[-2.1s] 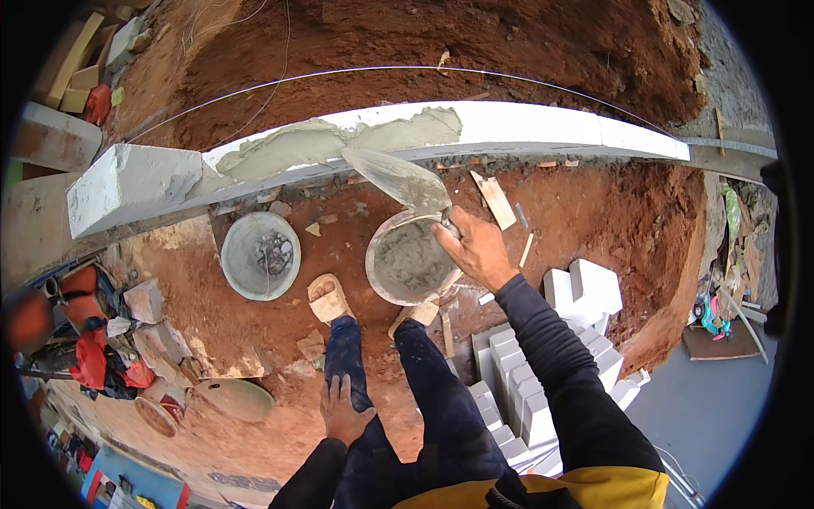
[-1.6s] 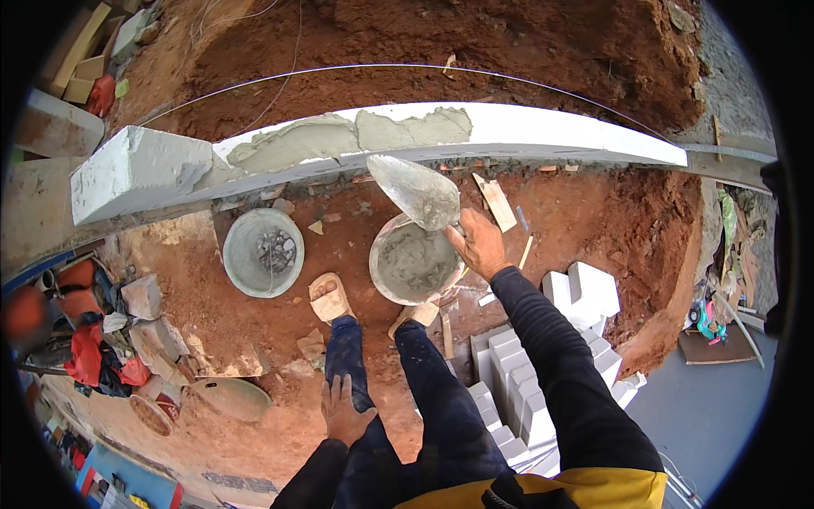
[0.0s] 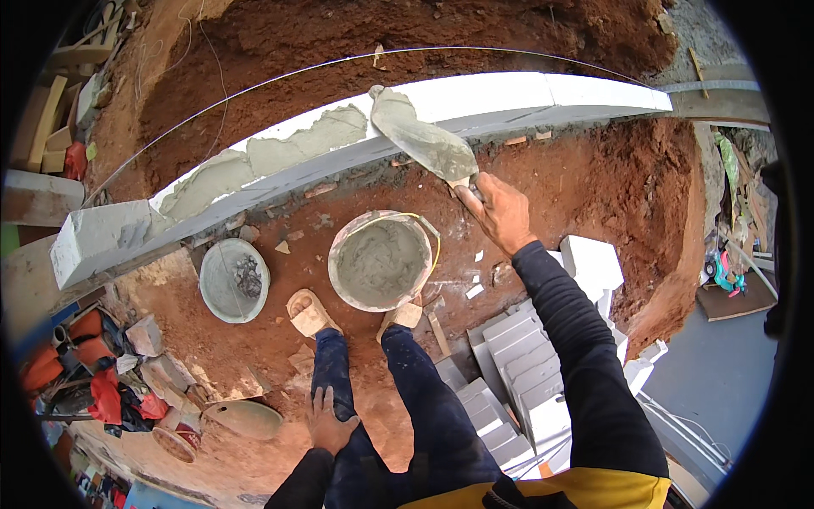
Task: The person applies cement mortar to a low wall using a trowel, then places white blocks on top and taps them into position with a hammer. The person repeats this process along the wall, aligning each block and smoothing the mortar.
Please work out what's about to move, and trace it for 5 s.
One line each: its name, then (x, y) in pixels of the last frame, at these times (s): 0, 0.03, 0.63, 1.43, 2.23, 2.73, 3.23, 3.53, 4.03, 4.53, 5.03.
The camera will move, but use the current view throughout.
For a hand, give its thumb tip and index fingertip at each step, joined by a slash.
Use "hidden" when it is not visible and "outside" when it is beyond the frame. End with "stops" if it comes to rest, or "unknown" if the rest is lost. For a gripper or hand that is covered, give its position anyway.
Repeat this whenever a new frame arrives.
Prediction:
pointed steel trowel with wooden handle: (435, 151) (435, 161) (450, 131) (425, 123) (389, 219) (387, 256) (380, 292) (278, 265) (163, 260) (189, 245) (187, 272)
right hand: (462, 192)/(483, 191) (459, 198)/(481, 196) (470, 180)/(492, 185) (449, 165)/(475, 163) (414, 254)/(429, 241) (392, 274)/(404, 271) (397, 308)/(404, 327) (300, 304)/(315, 332) (165, 316)/(184, 317) (186, 296)/(192, 315) (174, 329)/(185, 344)

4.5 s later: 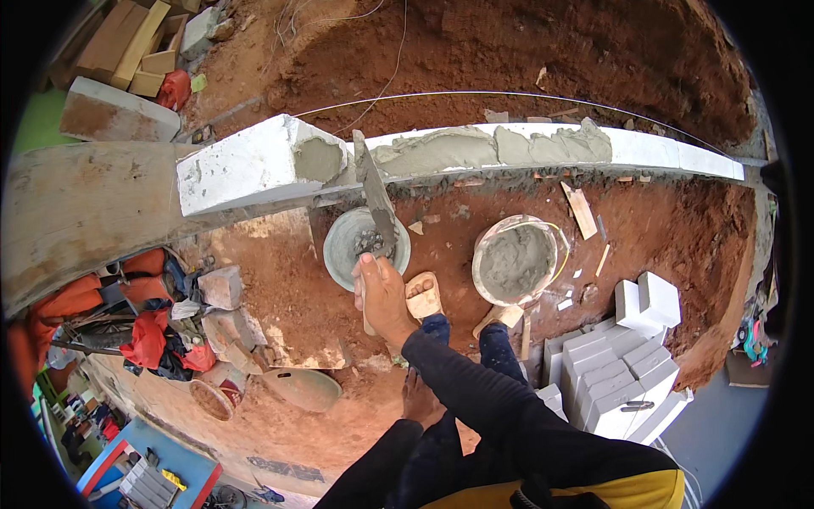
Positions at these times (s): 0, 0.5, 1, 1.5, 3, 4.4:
pointed steel trowel with wooden handle: (378, 204) (357, 231) (335, 237) (365, 255) (466, 232) (544, 291)
right hand: (364, 257)/(356, 278) (328, 290)/(327, 307) (324, 307)/(327, 311) (349, 308)/(358, 311) (486, 261)/(496, 251) (561, 313)/(564, 332)

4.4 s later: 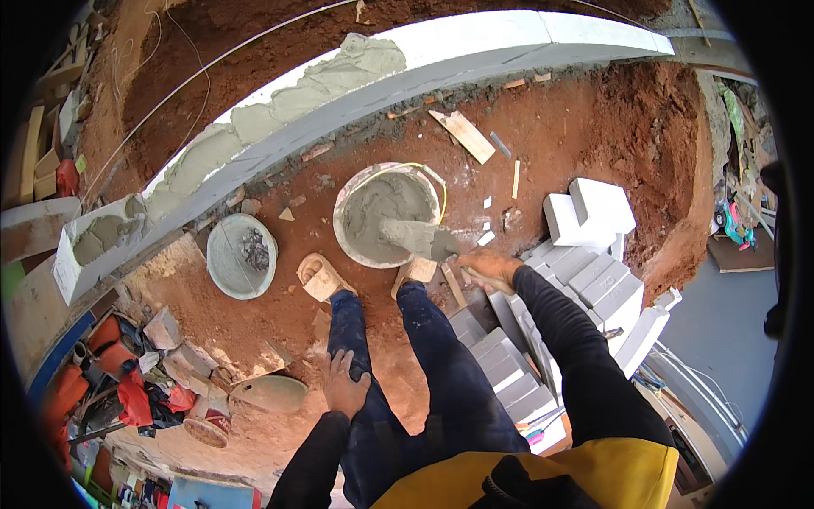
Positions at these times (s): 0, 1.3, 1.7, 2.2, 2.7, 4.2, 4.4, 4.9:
pointed steel trowel with wooden handle: (426, 241) (476, 84) (471, 128) outside (349, 16) (481, 134) (426, 102) (403, 224)
left hand: (368, 376)/(350, 352) (370, 377)/(352, 352) (372, 373)/(353, 350) (368, 357)/(353, 331) (349, 345)/(337, 318) (364, 357)/(352, 331) (365, 356)/(352, 330) (335, 340)/(335, 310)
right hand: (454, 261)/(468, 280) (486, 141)/(496, 147) (480, 167)/(493, 163) (489, 9)/(529, 52) outside (487, 171)/(499, 168) (439, 147)/(454, 148) (391, 236)/(411, 221)

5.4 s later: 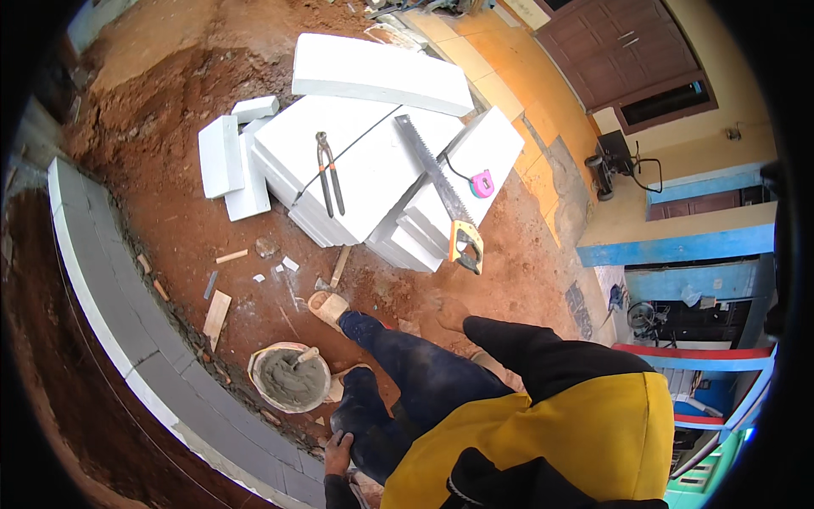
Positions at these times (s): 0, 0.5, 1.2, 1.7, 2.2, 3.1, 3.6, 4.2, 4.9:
long white concrete block: (382, 74) (382, 74) (382, 78) (393, 95) (376, 144) (291, 458) (269, 497) (268, 488) (269, 489)
left hand: (351, 435)/(340, 431) (252, 233)/(233, 223) (317, 66)/(306, 85) (358, 102)/(360, 136) (319, 211)/(348, 222) outside outside outside outside
right hand: (430, 315)/(435, 306) (415, 237)/(410, 239) (436, 339)/(442, 333) (412, 121)/(394, 76) (398, 139)/(360, 121) (284, 407)/(231, 431) (255, 491)/outside stops

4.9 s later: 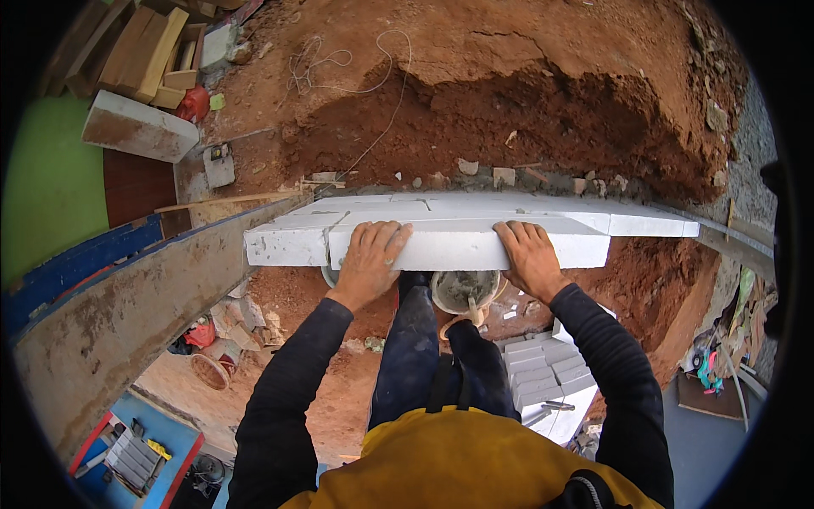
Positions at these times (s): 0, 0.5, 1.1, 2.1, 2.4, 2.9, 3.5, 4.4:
long white concrete block: (463, 244) (476, 241) (477, 238) (469, 240) (493, 229) (516, 208) (494, 168) (536, 214)
left hand: (393, 268)/(408, 226) (384, 267)/(401, 223) (387, 265)/(402, 220) (393, 277)/(398, 218) (431, 249)/(459, 210) (472, 224)/(510, 190) (497, 229)/(488, 151) (498, 249)/(503, 202)
right hand: (509, 270)/(499, 225) (505, 259)/(492, 224) (504, 256)/(490, 219) (524, 258)/(519, 208) (565, 271)/(593, 219) (560, 427)/(554, 416) (455, 352)/(468, 346) (496, 343)/(504, 338)

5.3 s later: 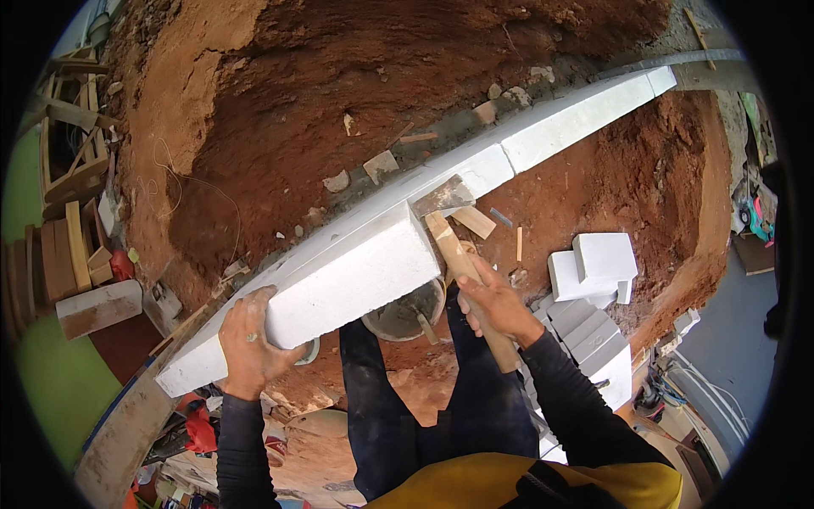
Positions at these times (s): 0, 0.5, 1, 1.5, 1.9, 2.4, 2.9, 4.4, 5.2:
long white concrete block: (341, 282) (299, 307) (281, 302) (264, 306) (263, 308) (272, 311) (252, 333) (289, 313) (268, 310)
hatchet hammer with wooden handle: (460, 263) (486, 265) (567, 279) (249, 357) (242, 338) (276, 342) (358, 347) (506, 265) (256, 379)
left hand: (298, 337)/(272, 290) (316, 336)/(282, 284) (227, 357)/(196, 326) (217, 355)/(196, 327) (219, 355)/(198, 328) (228, 353)/(195, 323) (274, 348)/(205, 314) (313, 334)/(271, 295) (197, 356)/(183, 337)
right hand: (464, 276)/(458, 259) (487, 270)/(477, 263) (552, 316)/(564, 258) (318, 424)/(314, 378) (287, 382)/(287, 351) (316, 374)/(321, 346) (351, 393)/(362, 363) (508, 281)/(511, 290) (294, 436)/(301, 395)

